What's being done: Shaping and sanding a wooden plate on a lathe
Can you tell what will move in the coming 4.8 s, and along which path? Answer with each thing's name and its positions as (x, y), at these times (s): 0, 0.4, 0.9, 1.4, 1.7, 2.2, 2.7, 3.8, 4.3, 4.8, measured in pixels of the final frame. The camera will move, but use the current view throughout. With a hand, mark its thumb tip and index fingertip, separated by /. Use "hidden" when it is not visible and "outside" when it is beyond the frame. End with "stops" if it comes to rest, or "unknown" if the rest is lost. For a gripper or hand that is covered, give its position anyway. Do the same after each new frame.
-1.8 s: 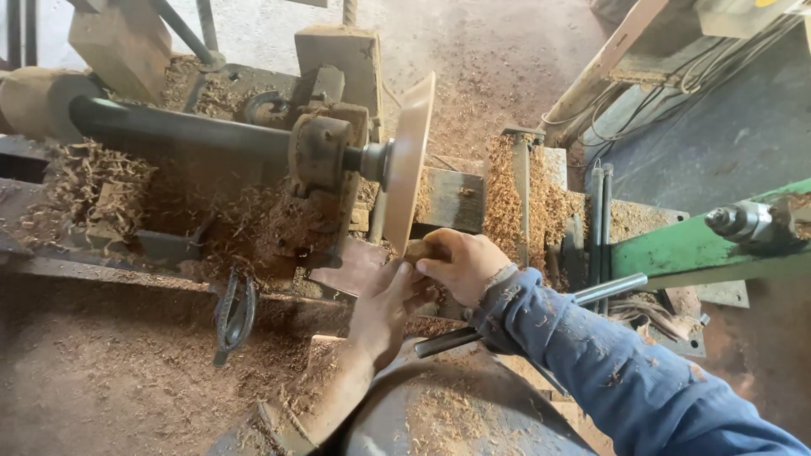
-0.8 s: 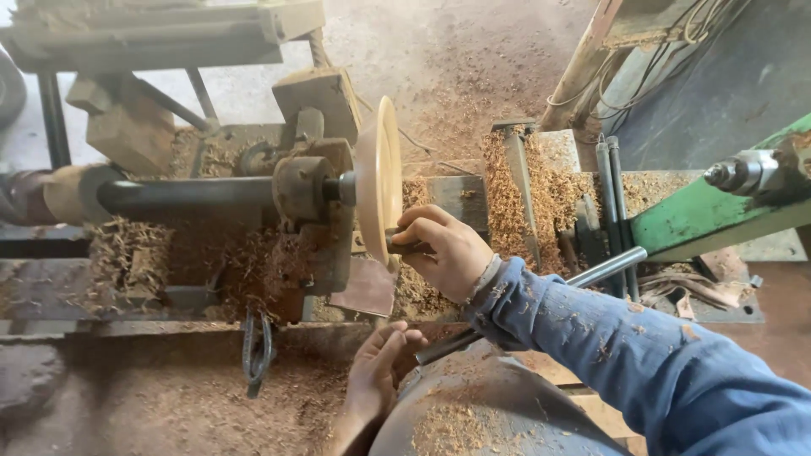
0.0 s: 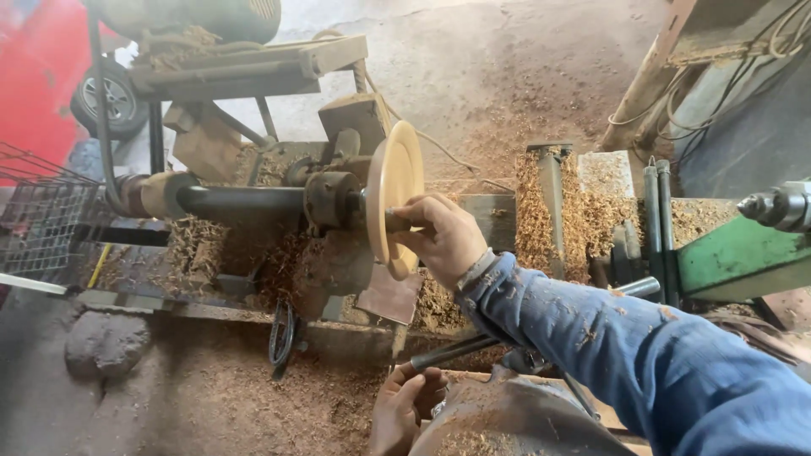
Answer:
small worn abrasive pad: (398, 222) (399, 203) (403, 197) (408, 199) (410, 199) (410, 206) (407, 209) (399, 233) (399, 239) (394, 247)
left hand: (419, 377)/(434, 371) (418, 381)/(426, 364) (417, 391)/(424, 366) (415, 400)/(421, 367) (412, 409)/(419, 375) (406, 411)/(412, 377) (407, 413)/(414, 377) (406, 420)/(414, 393) (407, 427)/(416, 399) (405, 432)/(412, 403)
right hand: (397, 235)/(403, 220) (395, 217)/(403, 205) (398, 210)/(406, 197) (402, 213)/(409, 202) (405, 210)/(413, 201) (406, 216)/(413, 207) (405, 221)/(413, 212) (394, 244)/(403, 227) (395, 255)/(409, 234) (391, 260)/(398, 242)

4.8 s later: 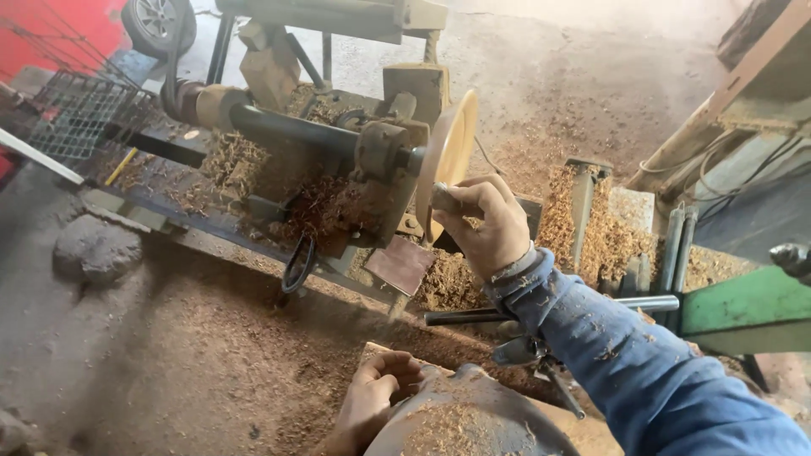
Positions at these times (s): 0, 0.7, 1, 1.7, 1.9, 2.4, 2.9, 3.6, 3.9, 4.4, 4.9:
small worn abrasive pad: (445, 199) (438, 199) (430, 205) (440, 202) (449, 190) (445, 193) (456, 158) (460, 153) (459, 161) (457, 168) (455, 173)
left hand: (397, 382)/(409, 359) (383, 385)/(397, 361) (378, 379)/(394, 361) (377, 382)/(393, 361) (379, 384)/(395, 362) (395, 379)/(410, 358) (402, 375)/(416, 346) (405, 370)/(419, 343) (405, 371)/(417, 345) stops
right hand: (438, 211)/(451, 195) (434, 208)/(439, 197) (423, 221)/(425, 206) (430, 214)/(448, 194) (442, 202)/(460, 183) (434, 205)/(446, 187) (442, 170)/(454, 154) (449, 160)/(461, 154) (448, 167)/(460, 164) (446, 177)/(456, 171) (451, 184)/(457, 178)

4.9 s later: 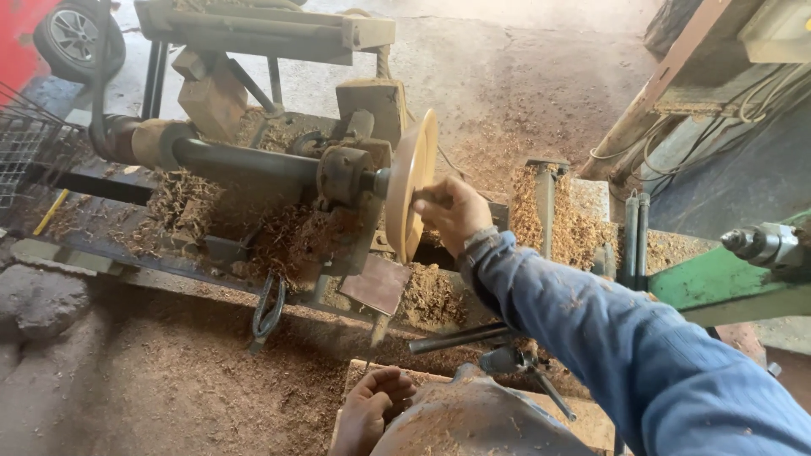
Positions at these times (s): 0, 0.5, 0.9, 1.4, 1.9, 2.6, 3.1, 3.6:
small worn abrasive pad: (422, 198) (421, 193) (419, 197) (423, 203) (421, 196) (406, 218) (376, 298) (371, 287)
left hand: (390, 403)/(399, 375) (393, 411)/(400, 378) (388, 414)/(399, 381) (391, 418)/(398, 385) (385, 417)/(393, 389) (364, 397)/(380, 376) (355, 331)/(361, 278) (359, 310)/(362, 278)
right hand: (419, 209)/(424, 203) (412, 201)/(429, 199) (406, 212)/(423, 195) (420, 209)/(422, 197) (417, 215)/(429, 191) (402, 232)/(410, 211) (396, 310)/(398, 282) (385, 292)/(393, 282)

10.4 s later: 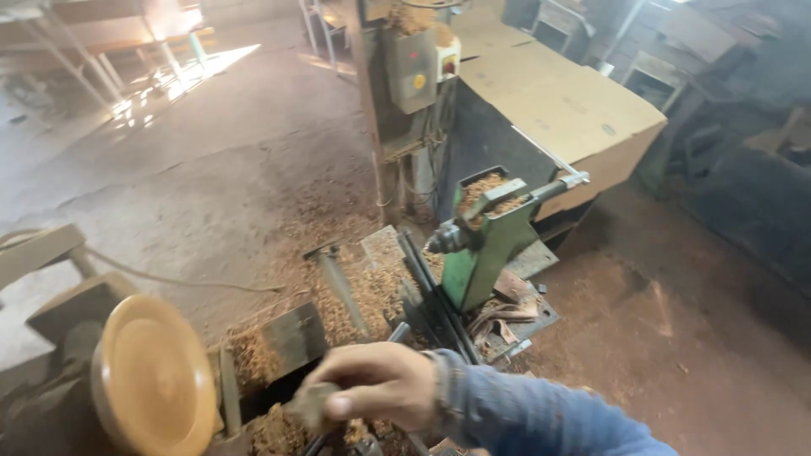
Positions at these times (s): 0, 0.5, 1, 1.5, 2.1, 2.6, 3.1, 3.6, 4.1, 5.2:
small worn abrasive pad: (313, 405) (485, 436) outside outside (550, 311) (517, 263) (509, 264) (509, 264) (509, 264) hidden
brown sandpaper strip: (497, 313) (497, 313) (497, 313) (497, 313) (497, 313) (497, 313) (486, 332) (489, 335) (495, 323) outside
right hand: (333, 411)/(306, 402) (500, 428)/(472, 427) unknown

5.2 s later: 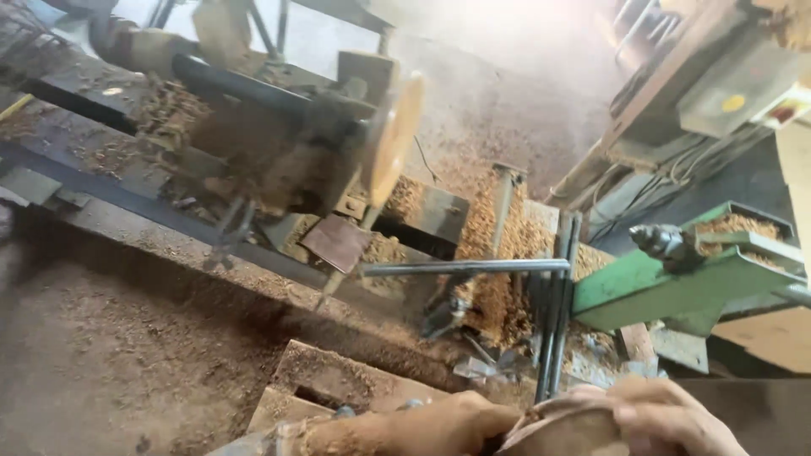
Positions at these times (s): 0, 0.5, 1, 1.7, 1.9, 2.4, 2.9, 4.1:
brown sandpaper strip: (564, 421) (405, 394) (381, 317) (391, 233) (396, 226) (402, 229) (401, 227) (404, 237)
left hand: outside/(503, 448) (345, 399)/(383, 337) (377, 322)/(382, 333) (392, 242)/(397, 249) (396, 236)/(391, 246) (400, 230)/(391, 244) (397, 228)/(394, 237) (405, 245)/(399, 254)
right hand: (639, 451)/(612, 420) (427, 388)/(405, 378) (394, 331)/(388, 333) (379, 292)/(389, 266) (369, 281)/(381, 267) (377, 285)/(385, 279) stops

